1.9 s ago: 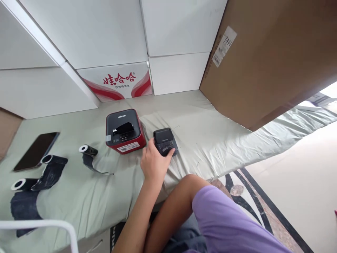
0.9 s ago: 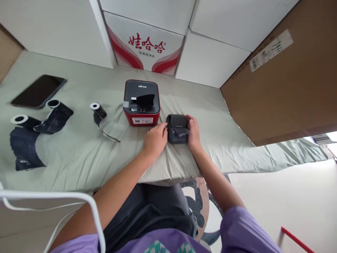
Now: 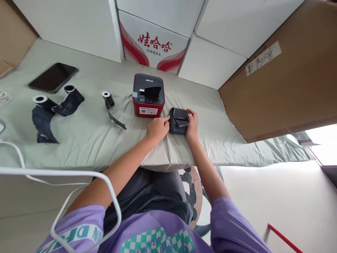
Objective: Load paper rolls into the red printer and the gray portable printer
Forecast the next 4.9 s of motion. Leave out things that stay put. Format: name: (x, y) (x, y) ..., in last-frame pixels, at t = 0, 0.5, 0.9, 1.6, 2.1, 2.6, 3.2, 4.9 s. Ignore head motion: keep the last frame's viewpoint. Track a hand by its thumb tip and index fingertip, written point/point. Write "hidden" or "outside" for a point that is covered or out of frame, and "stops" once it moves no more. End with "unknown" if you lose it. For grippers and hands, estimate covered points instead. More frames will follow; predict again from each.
white paper roll with gray tail: hidden hidden hidden hidden (179, 115) (179, 115) (180, 114) (83, 108)
right hand: (190, 114)/(188, 110) (190, 114)/(188, 110) (190, 113)/(188, 110) (188, 121)/(188, 110) (189, 114)/(190, 115) (187, 115)/(185, 114) (185, 112)/(183, 110) (78, 81)/(78, 75)

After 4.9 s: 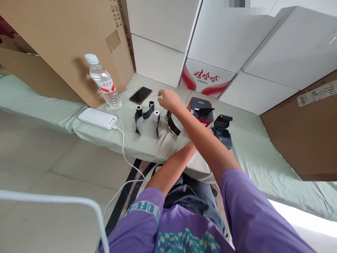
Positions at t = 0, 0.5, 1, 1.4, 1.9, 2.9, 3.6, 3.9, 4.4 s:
gray portable printer: (223, 134) (223, 134) (223, 134) (223, 134) (223, 134) (222, 135) (224, 135) (225, 139) (228, 139)
slim black paper roll: (170, 115) (169, 114) (223, 123) (246, 149) (240, 129) (222, 131) (221, 137) hidden hidden
right hand: (159, 100)/(158, 97) (165, 112)/(164, 108) (225, 131)/(220, 128) (245, 148)/(244, 143) (232, 133)/(237, 129) (225, 136)/(219, 131) (223, 120)/(218, 115) (223, 131)/(216, 132) (226, 130)/(218, 128)

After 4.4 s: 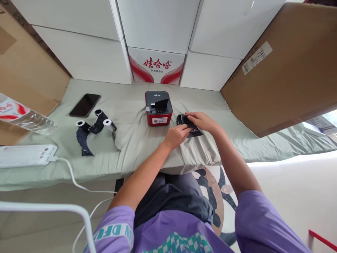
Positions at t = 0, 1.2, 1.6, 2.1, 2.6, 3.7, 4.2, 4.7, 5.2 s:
left hand: (189, 131)/(191, 129) (187, 132)/(193, 127) (180, 121)/(178, 116) (181, 122)/(179, 117) (181, 122)/(179, 116) (179, 122)/(179, 120) (180, 124)/(177, 128) (178, 124)/(177, 121) (182, 112)/(185, 111)
right hand: (188, 116)/(182, 116) (190, 119)/(182, 117) (192, 119)/(190, 111) (191, 120)/(189, 109) (191, 121)/(190, 110) (191, 117)/(190, 111) (199, 113)/(192, 109) stops

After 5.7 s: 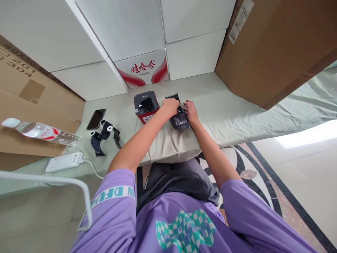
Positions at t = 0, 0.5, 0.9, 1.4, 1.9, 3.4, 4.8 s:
slim black paper roll: (179, 111) (178, 108) (178, 109) (179, 107) (152, 111) (107, 119) hidden
left hand: (175, 112)/(177, 108) (174, 114)/(176, 109) (175, 113)/(174, 113) (175, 109)/(176, 108) (153, 115)/(152, 107) (120, 109)/(118, 110) (141, 105)/(142, 105)
right hand: (188, 100)/(184, 100) (185, 101)/(183, 101) (185, 101)/(182, 102) (184, 102)/(182, 103) (183, 104)/(180, 104) (150, 129)/(153, 134) (150, 130)/(152, 134)

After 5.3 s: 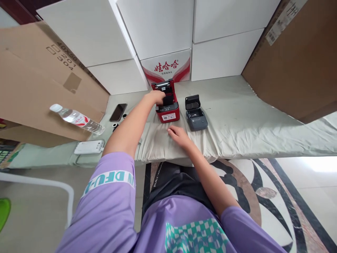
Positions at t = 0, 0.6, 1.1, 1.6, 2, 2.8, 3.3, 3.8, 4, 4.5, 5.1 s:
black paper roll with wide tail: (167, 99) (168, 100) (166, 99) (168, 99) (167, 100) (168, 99) (168, 99) (137, 83) (132, 94) (148, 115) (148, 120)
left hand: (161, 106)/(165, 104) (161, 106)/(164, 103) (157, 98)/(162, 98) (163, 103)/(166, 102) (162, 102)/(167, 101) (160, 104)/(165, 103) (162, 102)/(166, 99) (135, 88)/(138, 82) (131, 95)/(130, 91) (149, 117)/(149, 112) (120, 124)/(119, 124)

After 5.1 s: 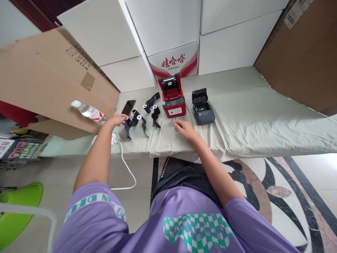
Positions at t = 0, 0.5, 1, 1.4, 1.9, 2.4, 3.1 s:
thick black paper roll: (127, 122) (130, 121) (135, 88) (169, 92) (172, 98) (175, 98) (172, 93)
left hand: (129, 119)/(129, 119) (131, 120)/(129, 119) (135, 91)/(132, 87) (170, 97)/(171, 91) (172, 100)/(173, 99) (169, 106)/(176, 100) (172, 107)/(178, 109)
right hand: (175, 125)/(175, 129) (175, 125)/(176, 129) (175, 125)/(176, 129) (175, 125)/(175, 129) (175, 126)/(174, 129) (177, 110)/(175, 113) (169, 77)/(169, 82)

